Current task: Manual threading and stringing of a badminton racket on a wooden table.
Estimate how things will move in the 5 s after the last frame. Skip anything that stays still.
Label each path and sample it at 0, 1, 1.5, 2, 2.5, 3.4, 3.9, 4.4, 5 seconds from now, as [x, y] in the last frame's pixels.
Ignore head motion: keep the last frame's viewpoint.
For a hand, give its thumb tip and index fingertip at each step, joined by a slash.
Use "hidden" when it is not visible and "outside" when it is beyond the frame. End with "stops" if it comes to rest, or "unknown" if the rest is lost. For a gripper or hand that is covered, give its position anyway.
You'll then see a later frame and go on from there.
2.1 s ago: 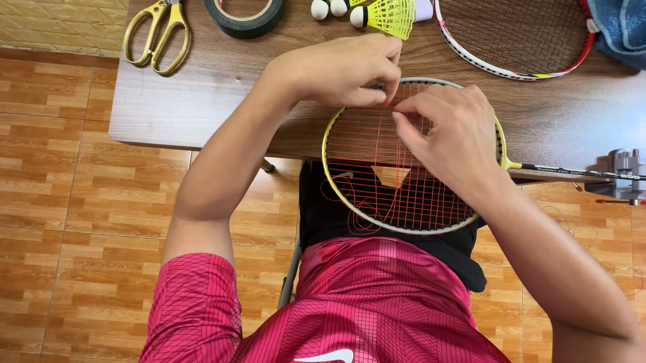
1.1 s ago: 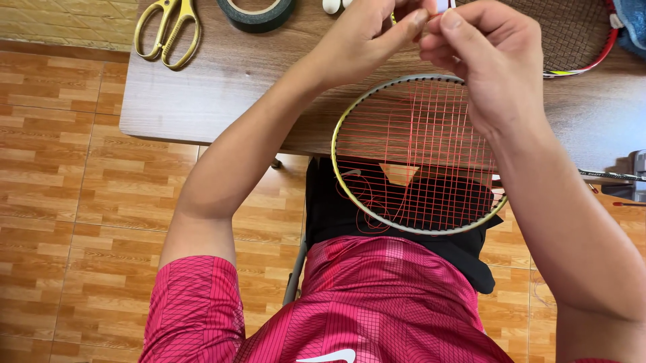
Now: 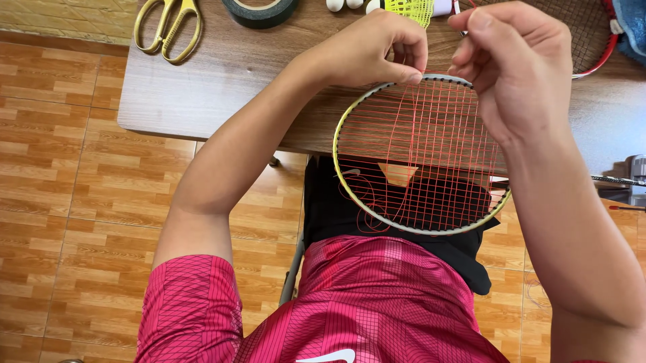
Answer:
red racket string: [425, 73] [402, 97] [407, 98] [407, 98] [405, 99] [405, 92] [402, 76] [396, 88] [394, 88]
left hand: [417, 82]/[413, 73] [410, 74]/[425, 71] [409, 74]/[426, 67] [397, 94]/[427, 73] [396, 96]/[428, 74] [402, 83]/[419, 78] [407, 57]/[400, 66] [401, 9]/[381, 35] [379, 79]/[375, 76]
right hand: [481, 20]/[469, 29] [407, 99]/[406, 88] [413, 102]/[409, 90] [415, 100]/[416, 91] [414, 102]/[414, 94] [410, 91]/[423, 97] [412, 80]/[427, 80] [512, 82]/[512, 79] [502, 105]/[495, 102]

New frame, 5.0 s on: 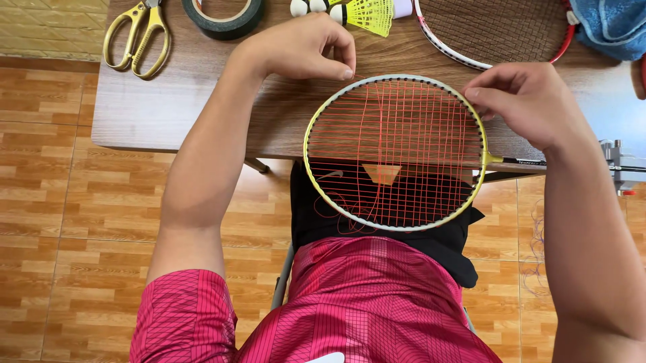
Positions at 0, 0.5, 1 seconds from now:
red racket string: [364, 86] [359, 71] [355, 73]
left hand: [349, 78]/[345, 75] [328, 20]/[323, 27] [317, 1]/[315, 14]

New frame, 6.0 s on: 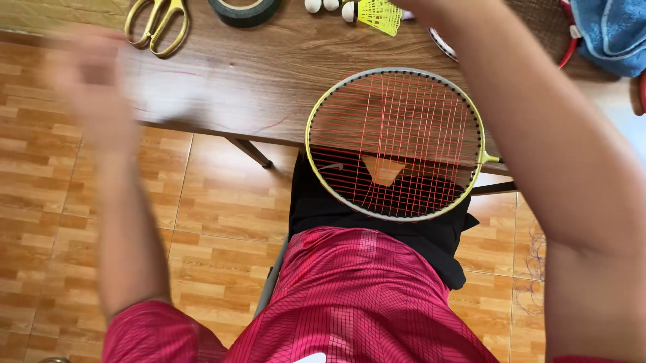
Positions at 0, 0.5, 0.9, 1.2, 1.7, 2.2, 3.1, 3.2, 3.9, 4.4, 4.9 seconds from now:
red racket string: [368, 61] [391, 54] [388, 51] [382, 61] [385, 60] [384, 62] [385, 61] [388, 59] [387, 58] [383, 55] [375, 48]
left hand: [83, 42]/[115, 58] [385, 45]/[376, 63] [369, 33]/[360, 56] [367, 29]/[358, 56] stops

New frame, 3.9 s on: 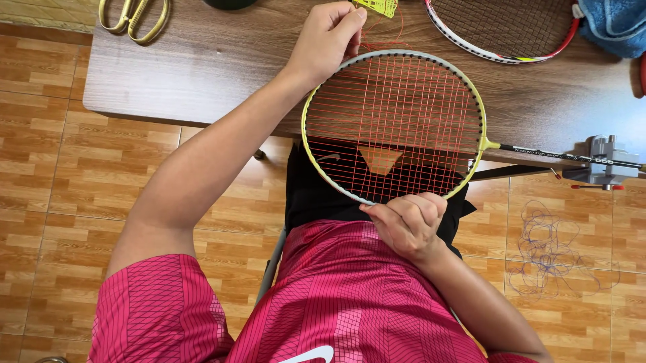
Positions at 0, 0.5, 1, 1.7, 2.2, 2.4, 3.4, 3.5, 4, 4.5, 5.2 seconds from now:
red racket string: [378, 43] [374, 40] [366, 33] [360, 40] [366, 38] [367, 36] [366, 33] [367, 32] [333, 36] [342, 32] [361, 7]
left hand: [364, 12]/[354, 42] [360, 12]/[354, 42] [360, 10]/[353, 42] [356, 14]/[351, 44] [353, 7]/[350, 43] [354, 8]/[352, 41] [353, 5]/[350, 39] [353, 5]/[350, 39] outside/[300, 11] outside outside
right hand: [365, 203]/[370, 208] [398, 57]/[404, 54] [384, 50]/[382, 55] [390, 47]/[390, 38] [357, 218]/[347, 209] [363, 207]/[355, 203] [351, 196]/[356, 198] [350, 196]/[357, 199] [374, 204]/[381, 206] [405, 19]/[393, 6] outside

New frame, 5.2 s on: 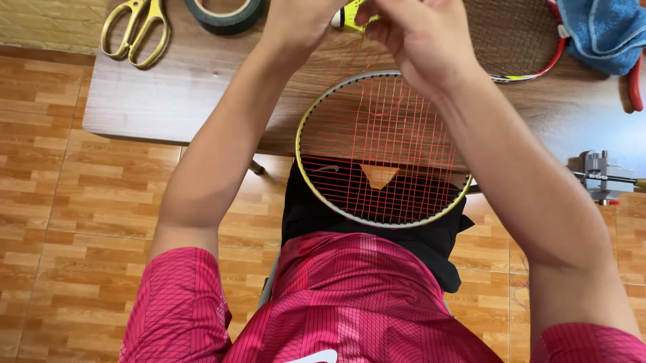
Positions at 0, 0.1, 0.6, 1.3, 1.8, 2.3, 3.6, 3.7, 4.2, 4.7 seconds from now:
red racket string: [363, 50] [358, 49] [370, 59] [353, 60] [353, 67] [356, 71] stops
left hand: outside outside [358, 48]/[353, 41] [346, 67]/[343, 65] [347, 79]/[347, 75] [346, 83]/[349, 76] [348, 86]/[350, 76] [348, 86]/[350, 76] [349, 81]/[350, 74] [345, 90]/[353, 76]
right hand: outside outside [378, 4]/[372, 10] [365, 64]/[368, 61] [360, 64]/[366, 65] [362, 64]/[369, 68] [367, 69]/[365, 74] [368, 69]/[367, 76] [365, 68]/[364, 72] [360, 70]/[357, 73]

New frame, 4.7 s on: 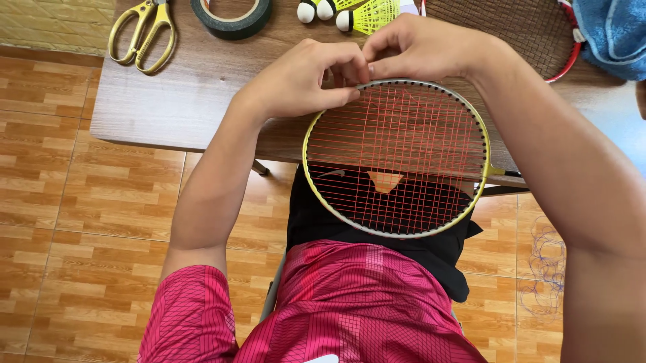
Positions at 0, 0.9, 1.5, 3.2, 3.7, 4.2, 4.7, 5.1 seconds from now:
red racket string: [367, 75] [367, 78] [363, 79] [373, 74] [373, 56] [367, 67] [364, 82] [370, 61]
left hand: [353, 96]/[361, 81] [357, 93]/[361, 75] [357, 92]/[356, 73] [358, 94]/[344, 86] [339, 36]/[334, 37] unknown
right hand: [368, 74]/[364, 76] [369, 77]/[361, 82] [366, 80]/[357, 81] [392, 58]/[389, 60] [449, 29]/[446, 44] [575, 2]/[557, 19] [368, 89]/[374, 84] [368, 94]/[376, 88]

